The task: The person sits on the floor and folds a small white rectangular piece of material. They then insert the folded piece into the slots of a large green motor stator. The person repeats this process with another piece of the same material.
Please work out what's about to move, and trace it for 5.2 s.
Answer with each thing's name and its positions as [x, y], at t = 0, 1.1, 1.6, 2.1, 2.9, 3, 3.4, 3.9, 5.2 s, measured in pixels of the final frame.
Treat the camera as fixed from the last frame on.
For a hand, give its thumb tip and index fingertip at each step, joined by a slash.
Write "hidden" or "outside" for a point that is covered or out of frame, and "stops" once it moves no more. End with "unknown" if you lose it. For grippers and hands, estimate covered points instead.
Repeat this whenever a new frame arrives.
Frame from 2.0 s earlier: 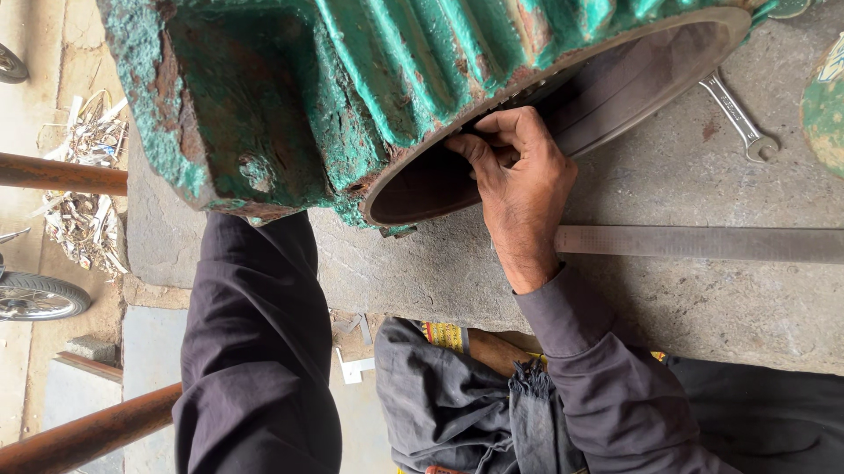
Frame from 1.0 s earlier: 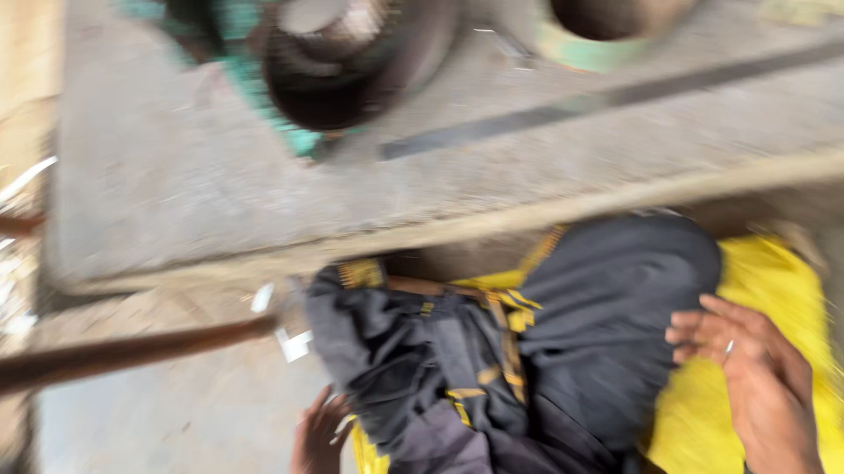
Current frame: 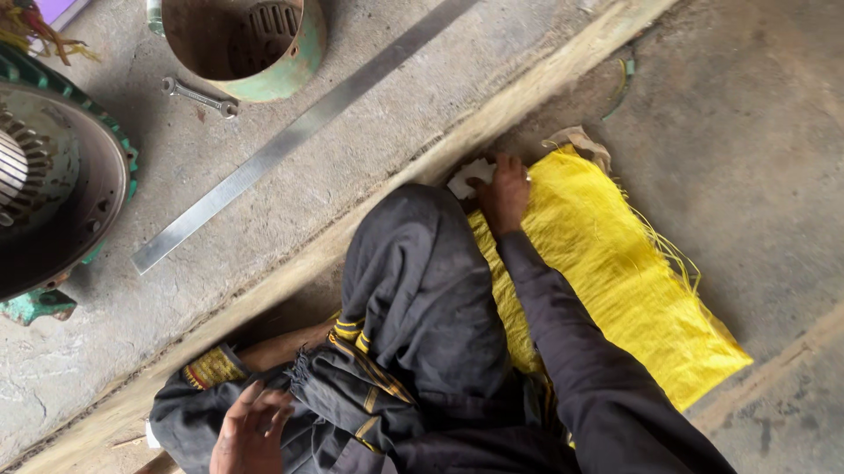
small white rectangular insulation sheet: [471, 178] [285, 418] [317, 441] [354, 414] outside outside [301, 470] [321, 447] [295, 417]
left hand: [227, 421]/[256, 384] [274, 409]/[268, 396] [280, 449]/[281, 430] [312, 415]/[312, 396] outside/[271, 469] outside/[276, 467] outside/[276, 451] [285, 445]/[303, 425] [301, 407]/[297, 395]
right hand: [469, 179]/[491, 155] [333, 367]/[325, 335] [371, 364]/[363, 344] [407, 350]/[399, 334] [337, 421]/[330, 408] [340, 419]/[335, 409] [351, 384]/[340, 380] [370, 376]/[363, 370] [347, 368]/[336, 359]

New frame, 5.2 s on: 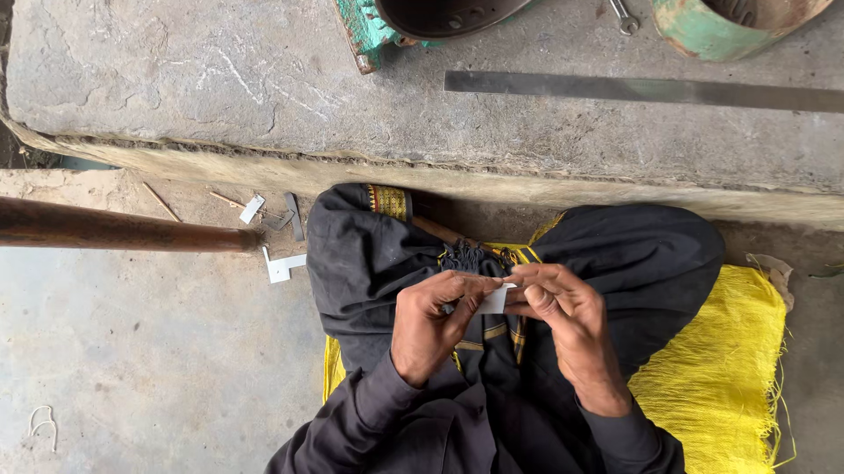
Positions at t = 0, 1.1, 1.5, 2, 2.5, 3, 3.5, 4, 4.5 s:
small white rectangular insulation sheet: [493, 300] [499, 234] [483, 107] [481, 98] [481, 102] [490, 107] [488, 96] [494, 106] [501, 302]
left hand: [481, 293]/[493, 282] [497, 237]/[498, 213] [481, 89]/[481, 70] [477, 81]/[474, 68] [476, 79]/[474, 69] [478, 85]/[480, 75] [413, 91]/[415, 32] [378, 169]/[372, 100] [363, 233]/[419, 168]
right hand: [531, 293]/[520, 277] [517, 232]/[516, 218] [494, 88]/[499, 75] [491, 78]/[494, 69] [493, 77]/[494, 67] [499, 78]/[501, 78] [505, 75]/[506, 70] [517, 84]/[512, 76] [502, 235]/[477, 239]

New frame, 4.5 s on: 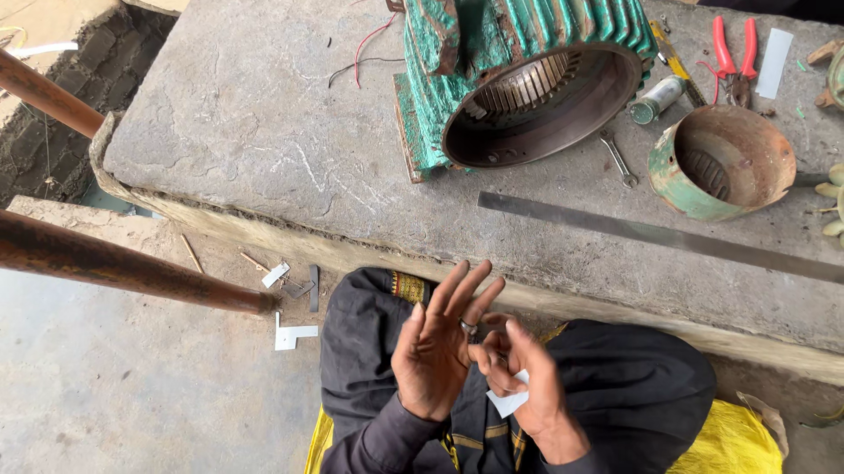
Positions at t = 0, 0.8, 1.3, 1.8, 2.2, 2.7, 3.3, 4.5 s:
small white rectangular insulation sheet: [509, 394] [538, 398] [536, 413] [537, 432] [541, 377] [525, 378] [494, 337] [515, 250]
left hand: [414, 304]/[464, 261] [460, 345]/[500, 322] [515, 384]/[519, 374] [506, 383]/[512, 377] [529, 423]/[521, 382] [504, 387]/[505, 369] [490, 356]/[493, 361] [502, 233]/[502, 229]
right hand: [516, 331]/[494, 331] [537, 358]/[521, 320] [570, 330]/[525, 317] [574, 352]/[524, 327] [598, 317]/[568, 288] [572, 318]/[566, 285] [721, 403]/[769, 408] [533, 255]/[539, 220]

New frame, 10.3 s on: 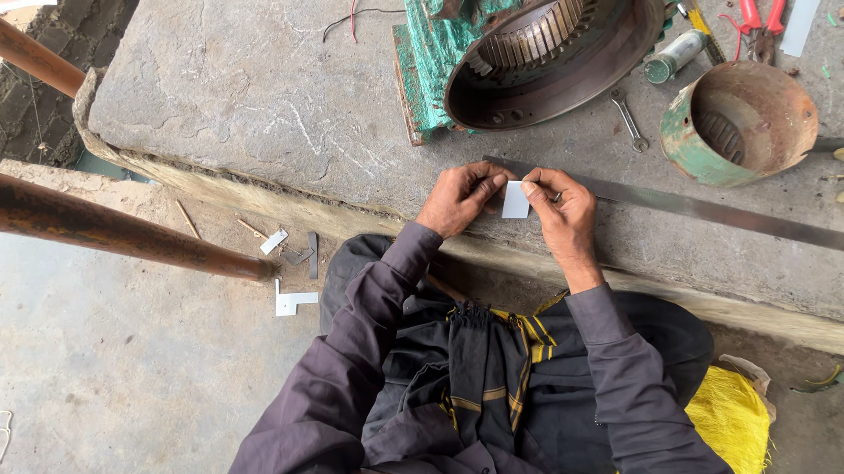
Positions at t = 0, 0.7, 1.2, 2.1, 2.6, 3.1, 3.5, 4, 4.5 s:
small white rectangular insulation sheet: [516, 199] [507, 202] [510, 203] [510, 217] [508, 224] [511, 222] [511, 220] [529, 192] [508, 204]
left hand: [505, 176]/[509, 179] [512, 186]/[509, 183] [511, 188]/[510, 185] [512, 204]/[509, 203] [511, 208]/[508, 204] [512, 206]/[504, 204] [512, 204]/[503, 203] [520, 218]/[515, 199] [514, 194]/[508, 182]
right hand: [526, 184]/[526, 179] [525, 186]/[520, 183] [533, 184]/[522, 185] [524, 200]/[520, 199] [523, 205]/[522, 203] [525, 204]/[528, 201] [530, 201]/[524, 195] [557, 180]/[550, 177] [523, 199]/[521, 183]

